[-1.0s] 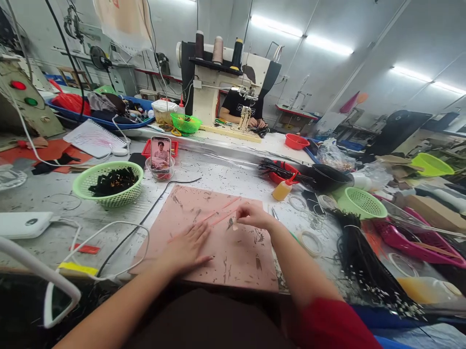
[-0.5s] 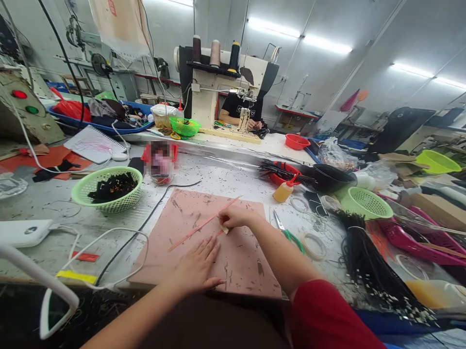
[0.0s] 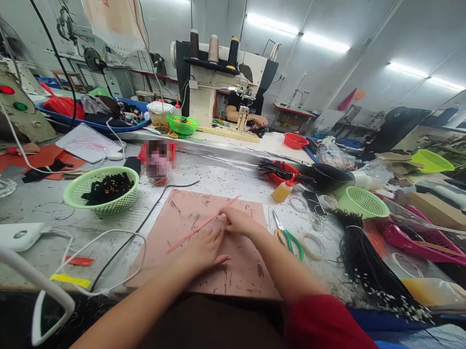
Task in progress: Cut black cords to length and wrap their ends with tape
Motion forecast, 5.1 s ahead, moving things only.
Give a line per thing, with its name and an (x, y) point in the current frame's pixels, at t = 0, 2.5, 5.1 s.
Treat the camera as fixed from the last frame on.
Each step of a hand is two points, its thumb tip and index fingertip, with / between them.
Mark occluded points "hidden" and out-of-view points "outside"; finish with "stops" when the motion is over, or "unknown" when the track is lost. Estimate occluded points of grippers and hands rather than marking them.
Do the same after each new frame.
scissors with yellow and green handles: (285, 236) (291, 247) (263, 204)
black cord: hidden (194, 297) (212, 245)
left hand: (232, 259)/(226, 231) (196, 308)/(190, 320) unknown
right hand: (227, 228)/(218, 216) (270, 242)/(264, 237) (255, 207)/(259, 197)

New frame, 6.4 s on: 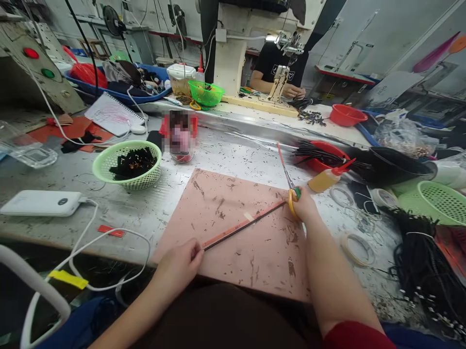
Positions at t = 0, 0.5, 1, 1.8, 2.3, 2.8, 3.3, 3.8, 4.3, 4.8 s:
roll of masking tape: (358, 250) (358, 250) (326, 244) (258, 232) (241, 242) (266, 240) (271, 246) (283, 259) (288, 263) (280, 259)
black cord: (244, 226) (244, 224) (226, 188) (265, 224) (259, 227) (253, 221) (258, 222) (268, 227) (254, 224) (258, 228)
left hand: (200, 250)/(199, 258) (203, 246)/(200, 250) (209, 216)/(206, 216) (256, 244)/(252, 249) (249, 249)/(246, 258) (241, 243)/(237, 242) (249, 250)/(247, 253) (252, 256)/(242, 260) (244, 243)/(238, 243) (247, 247)/(244, 250)
right hand: (287, 198)/(293, 188) (291, 198)/(295, 185) (335, 215)/(333, 216) (257, 252)/(246, 229) (258, 232)/(252, 234) (272, 233)/(258, 224) (259, 247)/(247, 227) (258, 253)/(253, 240) (255, 245)/(257, 251) (248, 246)/(253, 251)

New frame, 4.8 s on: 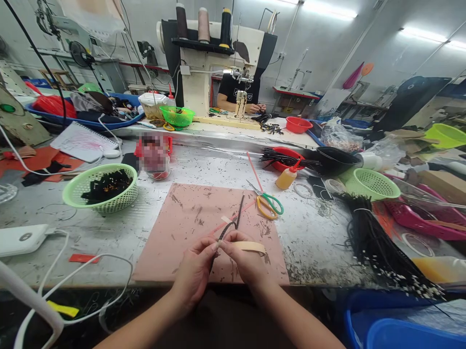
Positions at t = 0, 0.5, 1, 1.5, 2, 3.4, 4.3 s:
scissors with yellow and green handles: (266, 203) (266, 203) (266, 203) (266, 203) (266, 203) (266, 203) (192, 235)
roll of masking tape: (248, 249) (251, 252) (249, 250) (247, 248) (250, 251) (294, 209) (307, 226)
black cord: (228, 226) (226, 224) (230, 223) (233, 229) (241, 235) (195, 200) (174, 202)
left hand: (219, 244)/(217, 247) (219, 244)/(219, 249) (223, 245)/(221, 252) (222, 243)/(221, 249) (224, 249)/(221, 257) (200, 226)/(197, 232) (154, 219)/(152, 225)
right hand: (220, 242)/(226, 247) (221, 243)/(223, 244) (223, 243)/(229, 250) (222, 243)/(220, 245) (225, 248)/(224, 251) (282, 206)/(284, 202) (184, 244)/(181, 239)

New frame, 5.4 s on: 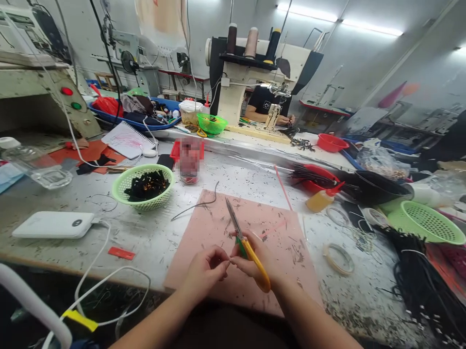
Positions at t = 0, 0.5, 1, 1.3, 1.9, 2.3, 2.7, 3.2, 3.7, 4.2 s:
scissors with yellow and green handles: (245, 246) (306, 214) (299, 211) (299, 214) (298, 216) (296, 211) (296, 211) (301, 219) stops
roll of masking tape: (339, 259) (339, 259) (339, 259) (339, 259) (339, 259) (339, 259) (339, 259) (318, 240) (274, 263) (273, 256)
black cord: (229, 259) (246, 241) (250, 241) (252, 244) (254, 244) (251, 241) (242, 216) (262, 215) (279, 241) (272, 241)
right hand: (233, 263)/(230, 238) (298, 217)/(295, 204) (293, 214)/(290, 202) (293, 216)/(291, 205) (293, 218)/(292, 207) (293, 213)/(295, 204) (303, 212)/(301, 207) (318, 237)/(319, 239) (270, 263)/(275, 262) (266, 262)/(263, 264)

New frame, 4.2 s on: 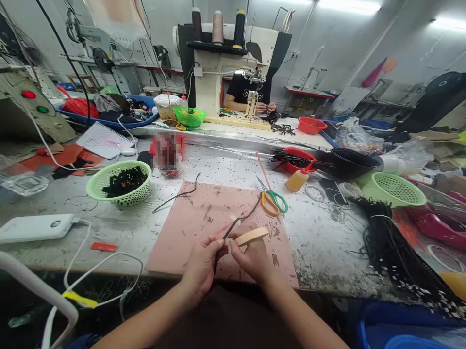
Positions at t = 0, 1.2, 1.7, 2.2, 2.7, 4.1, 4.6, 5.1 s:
scissors with yellow and green handles: (271, 200) (271, 200) (271, 200) (271, 200) (271, 200) (271, 200) (266, 197) (244, 218)
roll of masking tape: (252, 237) (256, 243) (259, 245) (259, 245) (258, 246) (310, 235) stops
black cord: (237, 220) (238, 217) (240, 217) (244, 224) (245, 223) (222, 235) (213, 205) (199, 199)
left hand: (226, 240)/(223, 242) (225, 240)/(225, 243) (229, 239)/(229, 243) (231, 243)/(228, 246) (233, 247)/(229, 255) (223, 236)/(216, 242) (209, 230)/(205, 236) (182, 217)/(182, 223)
right hand: (233, 239)/(230, 242) (227, 239)/(230, 240) (230, 238)/(225, 237) (230, 240)/(231, 244) (231, 245)/(231, 248) (229, 225)/(224, 205) (267, 200)/(269, 195) (246, 225)/(238, 204)

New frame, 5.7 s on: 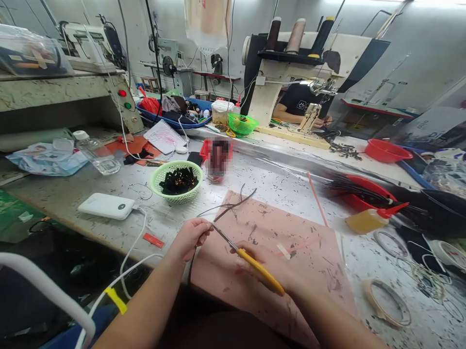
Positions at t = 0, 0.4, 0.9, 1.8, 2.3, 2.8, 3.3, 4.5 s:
scissors with yellow and green handles: (245, 256) (229, 251) (270, 248) (336, 226) (332, 230) (330, 228) (331, 222) (367, 238)
roll of masking tape: (387, 302) (387, 302) (387, 302) hidden hidden hidden hidden (323, 294)
black cord: hidden (185, 255) (243, 254) (273, 247) (280, 253) (278, 253) (260, 225) (321, 252)
left hand: (213, 224)/(211, 230) (201, 224)/(200, 229) (247, 253)/(239, 247) (244, 263)/(238, 268) (238, 270)/(238, 275) (236, 271)/(238, 276) (233, 243)/(230, 243) (301, 282)/(292, 281)
right hand: (236, 262)/(231, 254) (217, 257)/(220, 260) (251, 258)/(249, 230) (328, 229)/(324, 213) (327, 230)/(324, 218) (328, 231)/(324, 219) (330, 225)/(329, 215) (303, 285)/(311, 293)

